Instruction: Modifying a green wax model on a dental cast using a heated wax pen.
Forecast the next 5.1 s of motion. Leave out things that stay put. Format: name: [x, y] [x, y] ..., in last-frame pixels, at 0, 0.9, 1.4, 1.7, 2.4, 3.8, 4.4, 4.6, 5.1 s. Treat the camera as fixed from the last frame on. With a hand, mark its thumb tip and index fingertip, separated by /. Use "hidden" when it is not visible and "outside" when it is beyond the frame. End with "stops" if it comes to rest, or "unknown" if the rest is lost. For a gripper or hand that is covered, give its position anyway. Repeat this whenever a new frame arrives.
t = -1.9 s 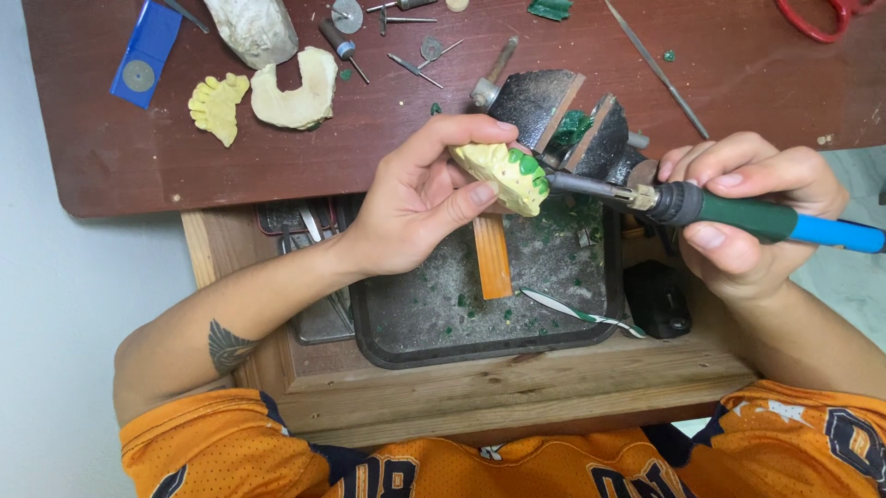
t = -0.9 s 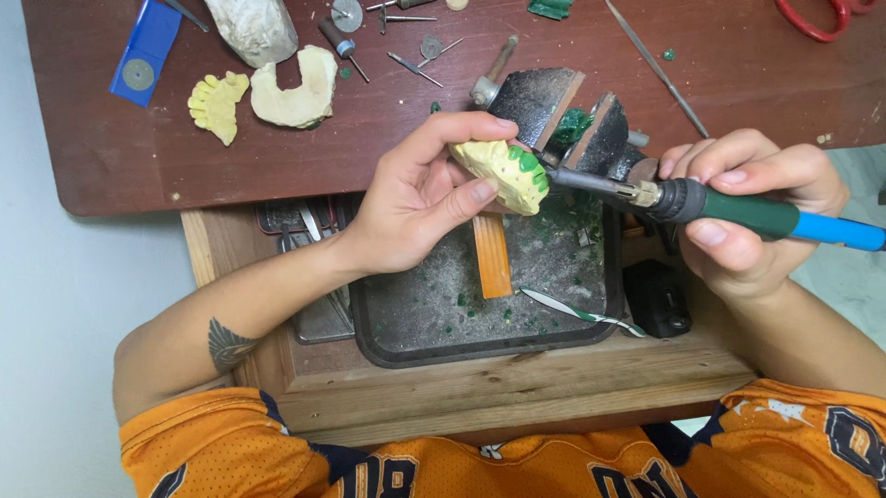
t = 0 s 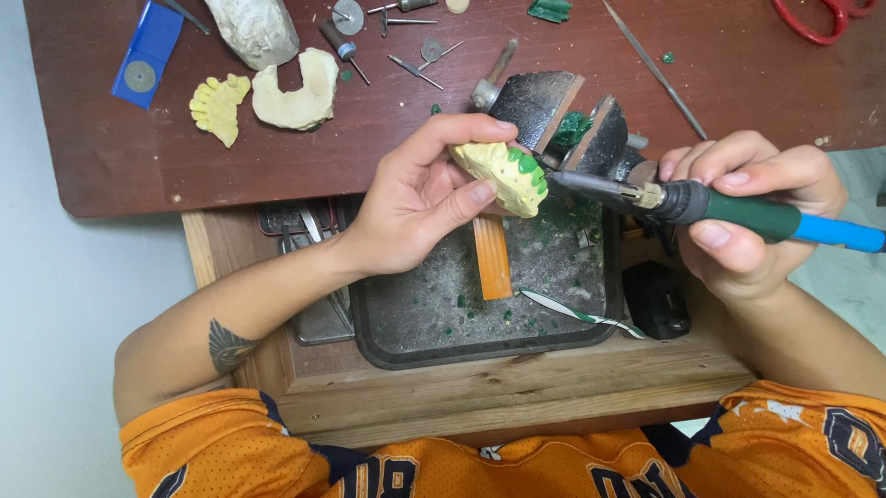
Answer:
blue and green heated wax pen: [724, 209] [756, 174] [756, 174] [755, 174] [729, 213] [717, 216] stops
left hand: [490, 195]/[504, 130] [495, 205]/[511, 150] stops
right hand: [697, 229]/[741, 187] [759, 178]/[788, 150] [759, 178]/[785, 151] [760, 179]/[783, 153] [707, 227]/[744, 191] [694, 234]/[732, 197] stops

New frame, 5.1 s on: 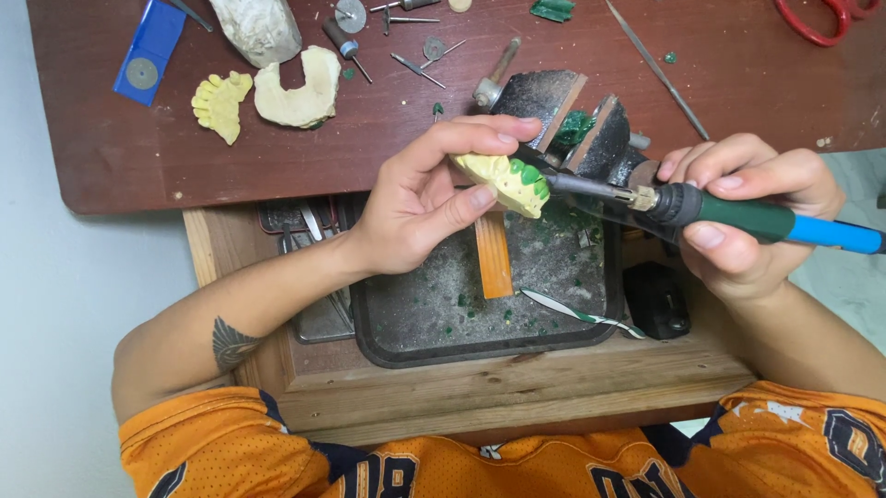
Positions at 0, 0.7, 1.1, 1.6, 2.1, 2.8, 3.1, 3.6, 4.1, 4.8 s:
blue and green heated wax pen: [718, 210] [756, 177] [751, 175] [749, 175] [751, 196] [720, 209] stops
right hand: [694, 232]/[735, 195] [757, 183]/[786, 156] [755, 182]/[784, 155] [754, 183]/[782, 155] [743, 206]/[778, 174] [694, 224]/[739, 189] stops

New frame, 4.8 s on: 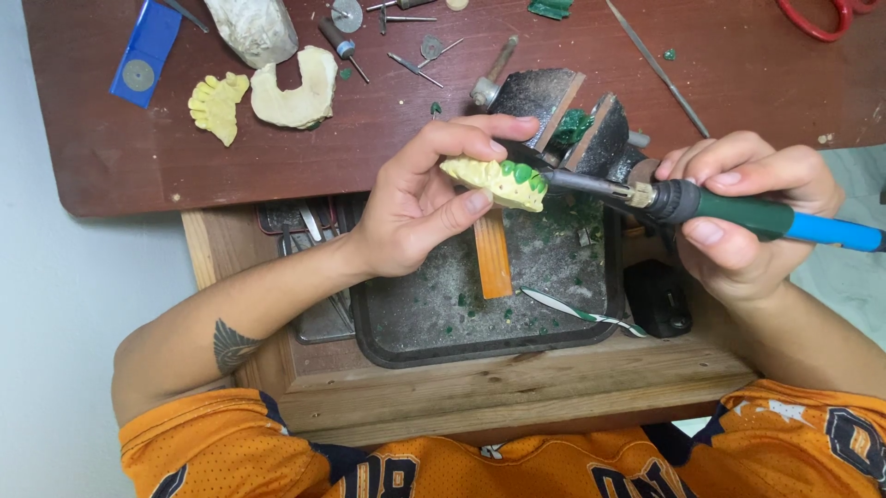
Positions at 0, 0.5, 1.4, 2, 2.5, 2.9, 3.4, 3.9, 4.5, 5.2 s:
yellow dental cast with green wax teeth: [501, 181] [500, 181] [497, 187] [506, 193] [499, 206] [514, 216] [515, 212] stops
blue and green heated wax pen: [716, 209] [714, 203] [764, 186] [760, 171] [760, 172] [758, 172] [757, 172] [758, 182] [718, 227] [716, 227]
left hand: [487, 203]/[497, 158] [486, 203]/[495, 159] [477, 190]/[499, 148] [492, 224]/[507, 153] [508, 245]/[502, 153] [509, 246]/[517, 172] [513, 245]/[518, 160] stops
right hand: [690, 225]/[735, 190] [687, 221]/[733, 186] [757, 208]/[788, 160] [762, 178]/[795, 149] [762, 176]/[792, 148] [761, 177]/[790, 149] [765, 179]/[790, 150] [762, 188]/[791, 160] [698, 246]/[733, 206] [694, 246]/[733, 205]

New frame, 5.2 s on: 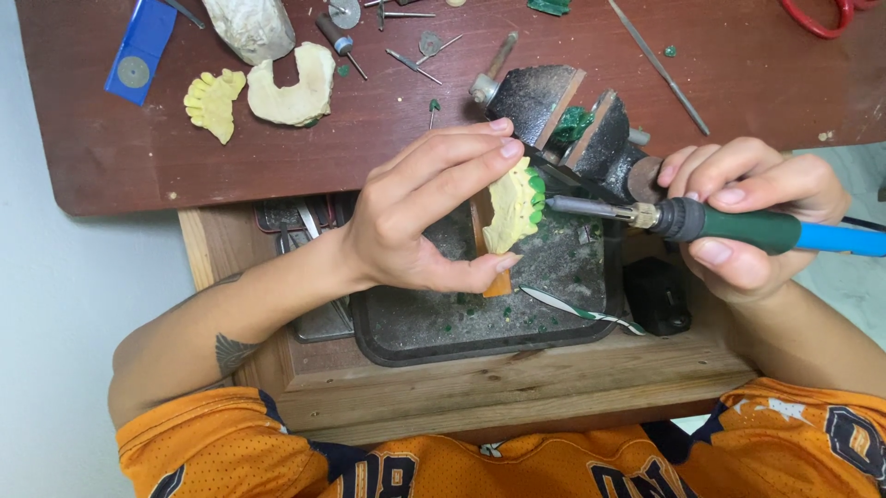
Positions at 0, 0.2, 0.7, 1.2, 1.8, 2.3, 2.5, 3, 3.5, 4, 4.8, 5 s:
blue and green heated wax pen: [721, 225] [721, 224] [721, 222] [721, 223] [723, 220] [722, 220] [732, 218] [772, 185] [775, 172] [768, 171] stops
left hand: [511, 241]/[514, 153] [511, 241]/[514, 153] [511, 244]/[514, 153] [510, 244]/[512, 154] [509, 242]/[512, 154] [509, 242]/[512, 154] [510, 244]/[514, 157] [515, 244]/[514, 177] [515, 244]/[515, 172] [514, 246]/[519, 167] stops
right hand: [698, 244]/[739, 203] [699, 242]/[737, 202] [700, 241]/[740, 201] [701, 241]/[741, 202] [703, 235]/[742, 198] [702, 235]/[743, 198] [712, 234]/[753, 194] [769, 195]/[802, 159] [781, 174]/[814, 146] [776, 173]/[802, 147] stops

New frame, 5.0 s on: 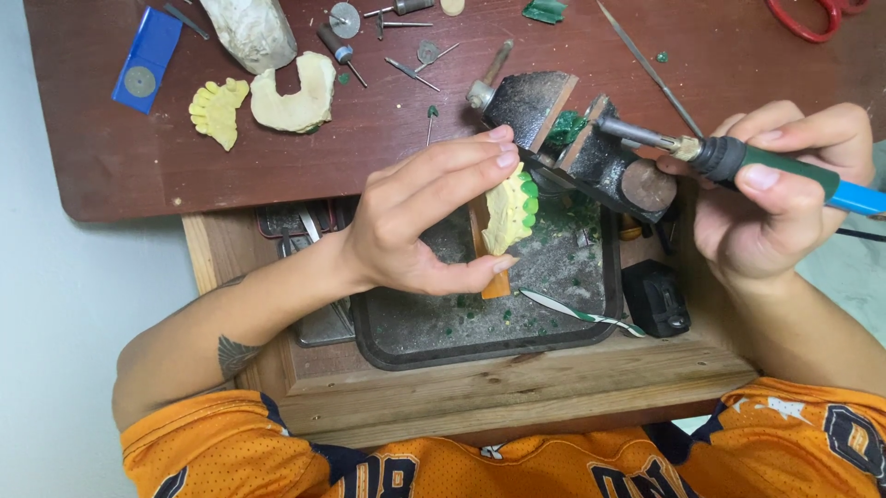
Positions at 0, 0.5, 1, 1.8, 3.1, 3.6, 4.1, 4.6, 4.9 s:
blue and green heated wax pen: [752, 166] [715, 218] [710, 223] [710, 221] [709, 221] [710, 218] [724, 211] [751, 166] [748, 163]
right hand: [761, 166]/[783, 140] [697, 237]/[733, 196] [687, 239]/[728, 200] [686, 238]/[725, 200] [683, 239]/[726, 198] [686, 237]/[727, 198] [707, 231]/[742, 187] [758, 169]/[782, 142] [756, 166]/[781, 143]

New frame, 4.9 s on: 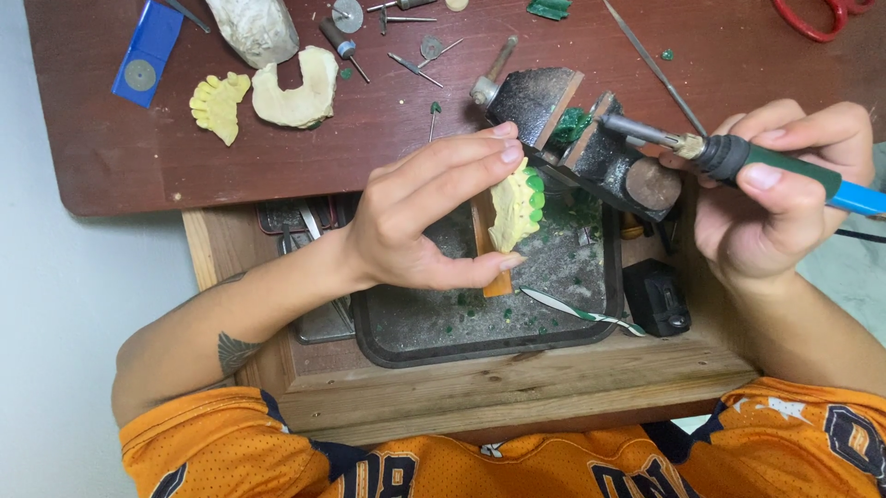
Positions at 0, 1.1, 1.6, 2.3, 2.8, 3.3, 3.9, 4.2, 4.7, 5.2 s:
blue and green heated wax pen: [755, 165] [756, 167] [742, 209] [716, 222] [715, 221] [715, 220] [715, 221] [716, 219] [723, 215] [765, 185]
left hand: [516, 245]/[515, 160] [512, 243]/[514, 155] [511, 244]/[512, 156] [517, 243]/[513, 173] [518, 243]/[515, 172] [518, 243]/[515, 172] [517, 244]/[515, 174] [517, 242]/[515, 172] [517, 244]/[515, 174] [511, 232]/[512, 179]
right hand: [762, 167]/[788, 144] [766, 167]/[790, 147] [726, 228]/[767, 187] [694, 239]/[735, 200] [692, 236]/[732, 198] [691, 237]/[730, 198] [691, 237]/[730, 198] [694, 236]/[735, 200] [700, 232]/[742, 195] [761, 194]/[795, 160]

